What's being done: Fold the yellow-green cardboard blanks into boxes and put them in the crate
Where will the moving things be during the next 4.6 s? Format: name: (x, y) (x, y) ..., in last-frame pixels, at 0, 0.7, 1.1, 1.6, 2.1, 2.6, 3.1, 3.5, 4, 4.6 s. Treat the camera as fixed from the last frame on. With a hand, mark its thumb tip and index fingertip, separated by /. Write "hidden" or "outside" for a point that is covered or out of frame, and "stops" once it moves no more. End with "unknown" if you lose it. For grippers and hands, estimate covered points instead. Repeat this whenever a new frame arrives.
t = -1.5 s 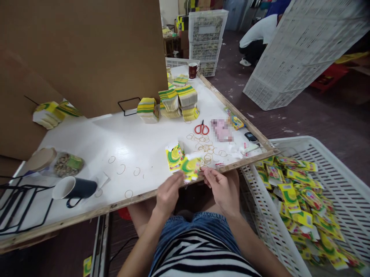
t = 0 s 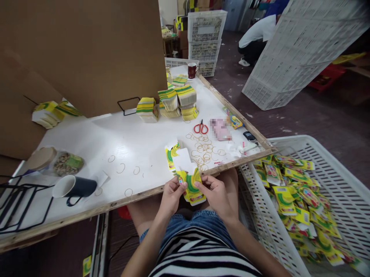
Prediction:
yellow-green cardboard box blank: (191, 185) (197, 199) (193, 192) (194, 192) (293, 158) hidden hidden hidden hidden hidden
yellow-green cardboard box blank: (172, 155) (172, 155) (172, 155) (172, 155) (175, 154) (195, 164) (185, 188) (189, 181) (195, 199) (196, 197)
left hand: (189, 183)/(190, 176) (193, 198)/(189, 181) (193, 191)/(190, 177) (193, 190)/(189, 174) (177, 170)/(179, 164) (189, 192)/(192, 185) (183, 190)/(189, 182) (186, 182)/(179, 172) (191, 199)/(188, 185) (193, 199)/(185, 170)
right hand: (195, 183)/(194, 183) (199, 182)/(199, 186) (203, 178)/(196, 178) (195, 182)/(192, 174) (271, 161)/(278, 155) (202, 175)/(201, 171) (193, 186)/(191, 182) (194, 183)/(195, 182) (199, 186)/(197, 185) (202, 183)/(201, 175)

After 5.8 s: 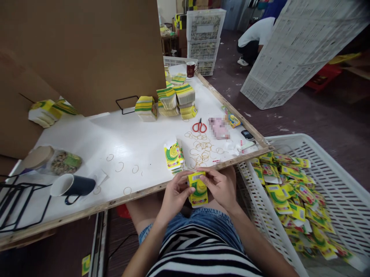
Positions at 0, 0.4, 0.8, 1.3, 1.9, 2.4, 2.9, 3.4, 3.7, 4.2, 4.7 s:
yellow-green cardboard box blank: (198, 189) (302, 159) (296, 161) (296, 161) (296, 161) (296, 161) (296, 161) (296, 161) (296, 161) (296, 161) hidden
yellow-green cardboard box blank: (173, 154) (174, 153) (194, 167) (191, 185) (195, 179) (199, 201) (195, 189) (195, 189) (197, 189) (215, 171) hidden
yellow-green cardboard box blank: hidden hidden (173, 154) (173, 154) (173, 154) (173, 154) (173, 154) (173, 154) (173, 154) (173, 154) (186, 160)
left hand: (198, 189)/(194, 175) (176, 170)/(177, 162) (182, 182)/(191, 176) (188, 188)/(197, 176) (193, 181)/(182, 167) (196, 203)/(194, 183) (194, 191)/(193, 174) (195, 190)/(192, 172) (196, 191)/(194, 175) (190, 179)/(191, 167) (179, 177)/(186, 174)
right hand: (201, 176)/(195, 171) (256, 159)/(259, 155) (205, 168)/(199, 171) (198, 180)/(198, 178) (198, 179)/(200, 177) (205, 184)/(200, 187) (212, 176)/(203, 176) (199, 182)/(198, 170) (203, 176)/(199, 171) (227, 171)/(225, 171) unknown

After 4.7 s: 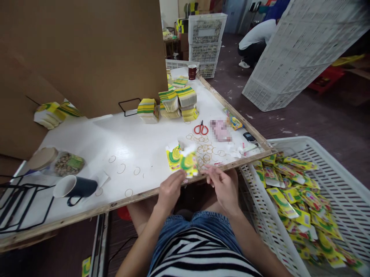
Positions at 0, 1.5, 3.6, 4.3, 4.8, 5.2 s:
yellow-green cardboard box blank: (188, 162) (194, 183) hidden hidden hidden hidden
yellow-green cardboard box blank: (173, 158) (173, 158) (182, 160) (189, 183) (194, 179) (195, 190)
left hand: (181, 179)/(188, 176) (192, 186)/(183, 169) (178, 179)/(185, 174) (185, 185)/(194, 176) (191, 180)/(184, 171) (194, 192)/(189, 176)

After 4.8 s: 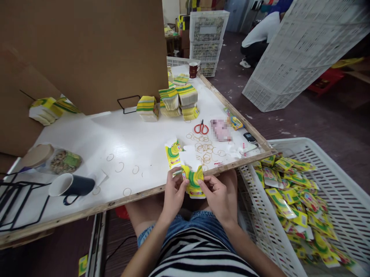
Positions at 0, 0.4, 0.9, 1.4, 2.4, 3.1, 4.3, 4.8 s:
yellow-green cardboard box blank: (194, 179) (195, 191) (197, 196) (195, 189) (199, 191) hidden hidden hidden
yellow-green cardboard box blank: (173, 153) (173, 153) (173, 153) (173, 153) (173, 153) (175, 153) (182, 161) (181, 166)
left hand: (190, 180)/(183, 171) (193, 193)/(189, 177) (195, 195)/(188, 168) (194, 188)/(191, 175) (196, 190)/(197, 181) (174, 168)/(180, 166) (176, 155)/(174, 148) (171, 164)/(175, 158)
right hand: (198, 181)/(198, 182) (202, 185)/(199, 175) (204, 180)/(203, 178) (203, 182)/(198, 174) (204, 182)/(203, 182) (221, 165)/(217, 166) (190, 163)/(190, 161) (191, 166)/(192, 164)

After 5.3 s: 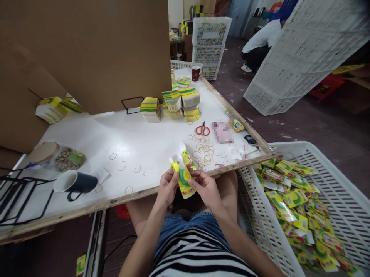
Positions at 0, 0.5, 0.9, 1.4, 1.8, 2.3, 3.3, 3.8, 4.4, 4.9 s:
yellow-green cardboard box blank: (184, 177) (187, 177) (194, 191) (192, 188) (195, 190) (276, 159) hidden hidden hidden hidden
yellow-green cardboard box blank: hidden (180, 159) (180, 159) (180, 159) (180, 159) (184, 160) (180, 168) (184, 176) (191, 184) (196, 190)
left hand: (179, 174)/(184, 171) (186, 181)/(176, 164) (192, 193)/(184, 169) (191, 187)/(190, 171) (193, 186)/(190, 171) (185, 178)/(185, 164) (176, 173)/(178, 165) (181, 174)/(183, 170) (190, 190)/(184, 169) (193, 189)/(186, 169)
right hand: (189, 179)/(189, 175) (192, 180)/(193, 165) (199, 176)/(196, 174) (197, 181)/(193, 170) (197, 179)/(194, 172) (255, 163)/(255, 156) (189, 173)/(191, 168) (188, 180)/(189, 181) (195, 181)/(193, 168) (199, 174)/(195, 168)

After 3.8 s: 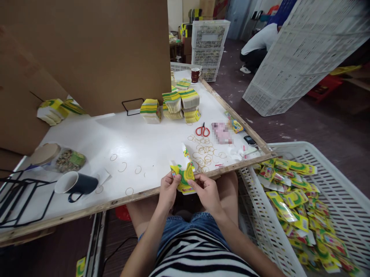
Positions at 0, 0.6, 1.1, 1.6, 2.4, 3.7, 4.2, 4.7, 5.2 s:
yellow-green cardboard box blank: (184, 176) (192, 184) (196, 189) (194, 186) hidden hidden hidden hidden hidden
yellow-green cardboard box blank: hidden (182, 158) (182, 158) (182, 158) (183, 161) (187, 176) (191, 179) (197, 188) (195, 185)
left hand: (182, 175)/(184, 171) (190, 191)/(184, 170) (194, 189)/(186, 170) (192, 187)/(190, 172) (188, 179)/(185, 163) (183, 173)/(184, 171) (188, 183)/(180, 165) (193, 187)/(188, 171) (192, 185)/(191, 169)
right hand: (189, 180)/(190, 181) (196, 181)/(193, 169) (200, 174)/(195, 169) (196, 179)/(194, 171) (226, 160)/(227, 155) (189, 177)/(190, 177) (193, 179)/(192, 164) (201, 171)/(197, 166) (197, 178)/(194, 170)

